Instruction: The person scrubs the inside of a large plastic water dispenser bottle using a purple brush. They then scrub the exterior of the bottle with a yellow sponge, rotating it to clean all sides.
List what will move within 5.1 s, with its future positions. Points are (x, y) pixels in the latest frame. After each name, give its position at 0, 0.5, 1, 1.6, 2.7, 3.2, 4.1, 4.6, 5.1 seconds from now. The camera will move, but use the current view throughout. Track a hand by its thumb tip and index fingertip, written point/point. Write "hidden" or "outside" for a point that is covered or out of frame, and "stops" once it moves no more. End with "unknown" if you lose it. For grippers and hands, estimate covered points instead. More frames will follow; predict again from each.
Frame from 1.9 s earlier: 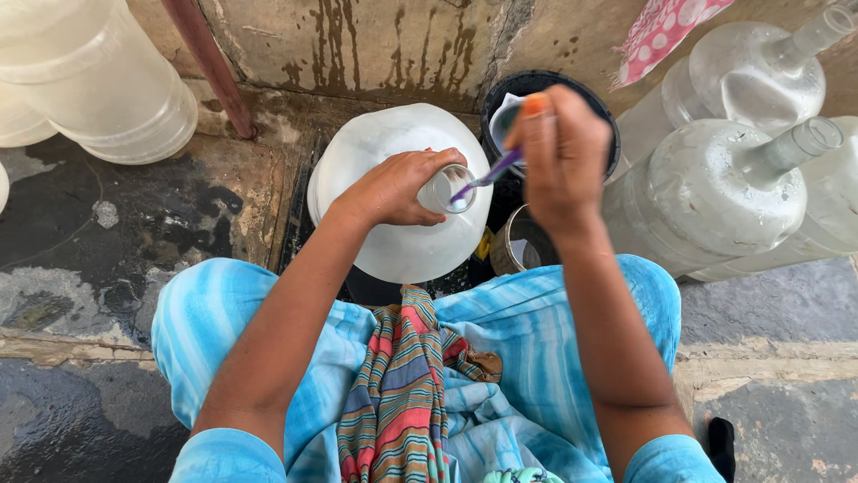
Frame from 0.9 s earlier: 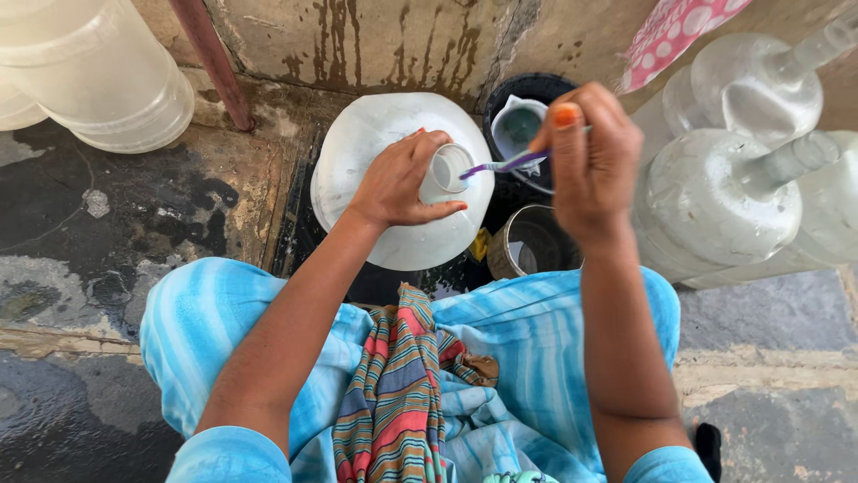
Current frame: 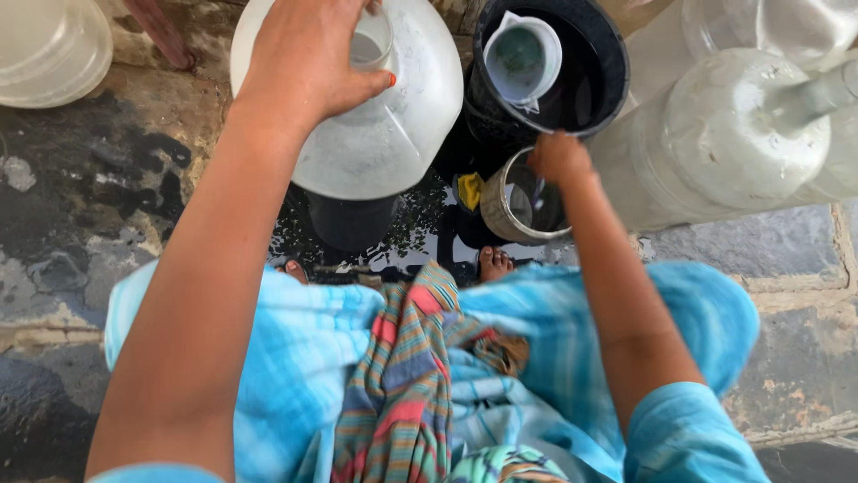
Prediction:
large clear plastic water bottle: (359, 101) hidden hidden (321, 84) (341, 131) (334, 125) (320, 120) (318, 116) (313, 113)
yellow sponge: (468, 189) (449, 175) (432, 163) (352, 144) (322, 8) (336, 59) outside (352, 24) (345, 25)
right hand: (522, 147)/(535, 142) (462, 193)/(467, 181) (438, 147)/(441, 148) (368, 169)/(369, 150) (335, 51)/(315, 8) (317, 31)/(309, 43) outside (378, 37)/(352, 11) (333, 66)/(349, 18)

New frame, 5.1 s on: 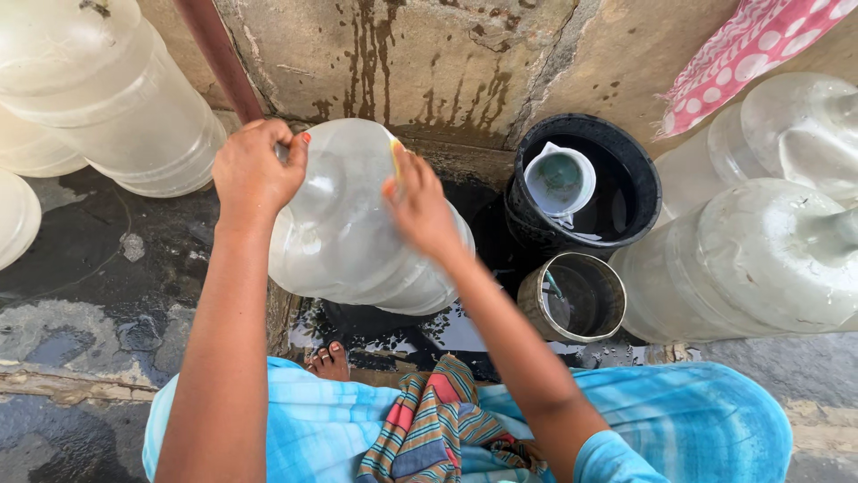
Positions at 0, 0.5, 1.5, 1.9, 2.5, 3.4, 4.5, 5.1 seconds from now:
large clear plastic water bottle: (362, 219) (360, 217) (356, 210) (339, 210) (343, 202) (342, 199) (365, 204) (376, 197)
yellow sponge: (395, 157) (426, 188) (405, 165) (467, 242) (408, 194) (445, 205) (455, 207) (415, 139)
left hand: (305, 138)/(287, 151) (306, 142)/(289, 148) (277, 154)/(262, 149) (242, 154)/(229, 148) (240, 150)/(224, 144) (243, 148)/(227, 144) (259, 140)/(236, 141) (299, 150)/(280, 145)
right hand: (382, 189)/(400, 148) (432, 226)/(435, 174) (429, 211)/(407, 169) (478, 233)/(465, 232) (410, 225)/(421, 195) (451, 217)/(454, 206) (446, 226)/(463, 201) (439, 134)/(415, 125)

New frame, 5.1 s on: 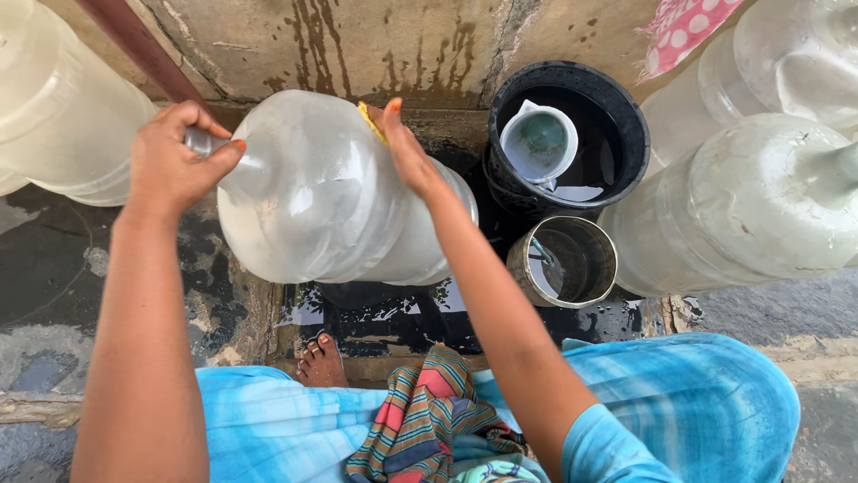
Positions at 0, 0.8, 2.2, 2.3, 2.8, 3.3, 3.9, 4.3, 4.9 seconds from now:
yellow sponge: (370, 121) (311, 167) (369, 196) (365, 202) (420, 173) (364, 179) (405, 170) (480, 219) (402, 176)
left hand: (238, 149)/(215, 146) (261, 132)/(240, 129) (246, 137)/(224, 137) (241, 135)/(222, 136) (241, 141)/(224, 139) (230, 145)/(217, 147) (206, 151)/(189, 154) (200, 149)/(186, 152) (205, 144)/(187, 147)
right hand: (394, 112)/(371, 103) (289, 235)/(304, 169) (333, 256)/(374, 191) (330, 267)/(370, 199) (424, 192)/(433, 168) (378, 227)/(384, 166) (422, 199)/(416, 160) (476, 218)/(472, 210) (408, 211)/(415, 172)

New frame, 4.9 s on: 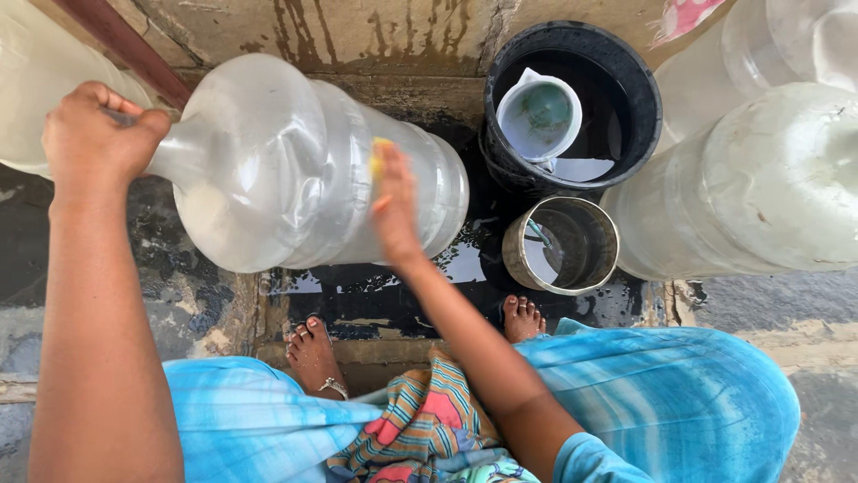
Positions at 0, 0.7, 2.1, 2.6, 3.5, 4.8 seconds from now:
yellow sponge: (379, 158) (334, 171) (230, 236) (228, 231) (331, 185) hidden
left hand: (155, 126)/(134, 129) (170, 124)/(128, 99) (196, 121)/(155, 111) (214, 115)/(185, 112) (183, 122)/(155, 118) (164, 130)/(138, 131)
right hand: (386, 198)/(395, 153) (333, 224)/(357, 164) (248, 316)/(216, 220) (221, 324)/(221, 224) (341, 266)/(354, 191) (507, 198)/(462, 191)

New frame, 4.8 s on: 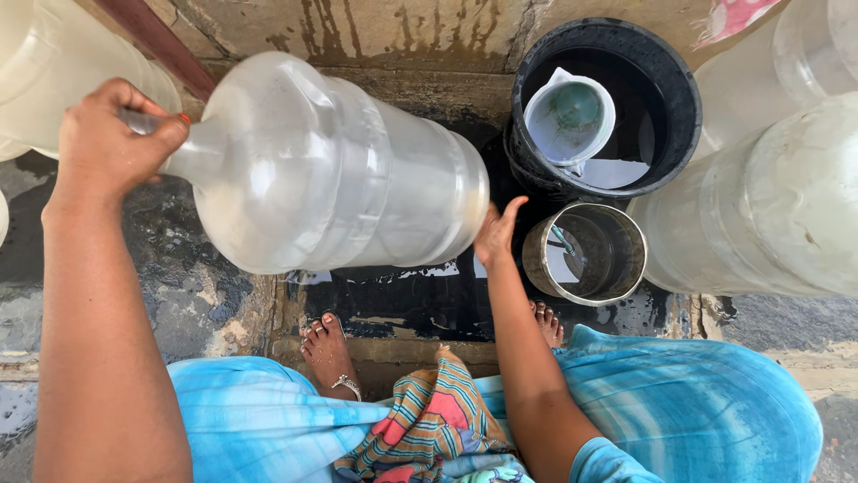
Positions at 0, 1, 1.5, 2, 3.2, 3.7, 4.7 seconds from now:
large clear plastic water bottle: (328, 168) (325, 164) (333, 171) (330, 172) (339, 186) (345, 201) (332, 174)
yellow sponge: hidden hidden (486, 179) (455, 179) (292, 201) (239, 240) (443, 183)
left hand: (176, 127)/(151, 128) (173, 119)/(146, 124) (199, 116)/(139, 111) (191, 113)/(155, 113) (236, 125)/(205, 121) (242, 124)/(218, 124) (196, 130)/(181, 128)
right hand: (524, 204)/(477, 195) (518, 204)/(470, 203) (490, 185)/(487, 181) (443, 197)/(464, 169) (286, 269)/(294, 191) (228, 353)/(218, 249) (428, 208)/(457, 170)

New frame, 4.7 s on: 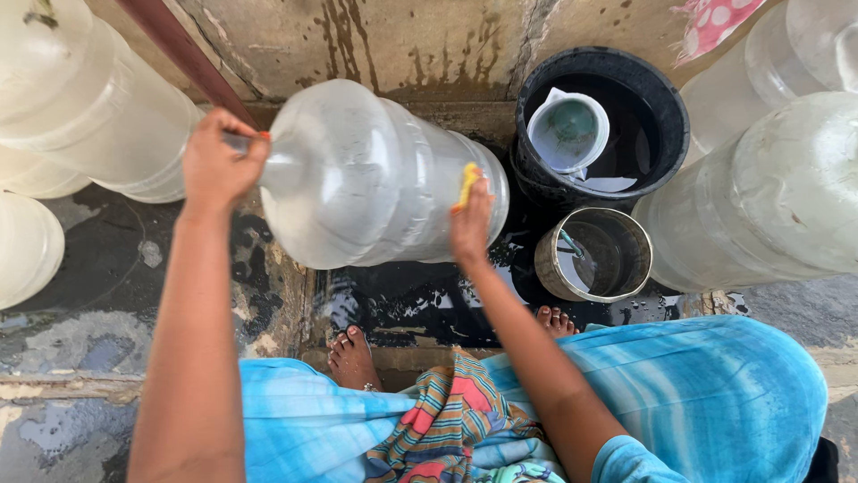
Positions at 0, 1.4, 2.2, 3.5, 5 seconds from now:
large clear plastic water bottle: (373, 177) (369, 178) (359, 178) (362, 160) (366, 167)
yellow sponge: (468, 184) hidden (494, 175) (394, 155) (442, 162)
left hand: (261, 142)/(249, 141) (232, 150)/(219, 153) (222, 142)/(211, 151) (259, 123)/(236, 121) (262, 131)/(246, 134)
right hand: (457, 205)/(479, 173) (538, 199)/(486, 199) (487, 186)/(502, 167) (381, 218)/(398, 153) (433, 194)/(451, 158)

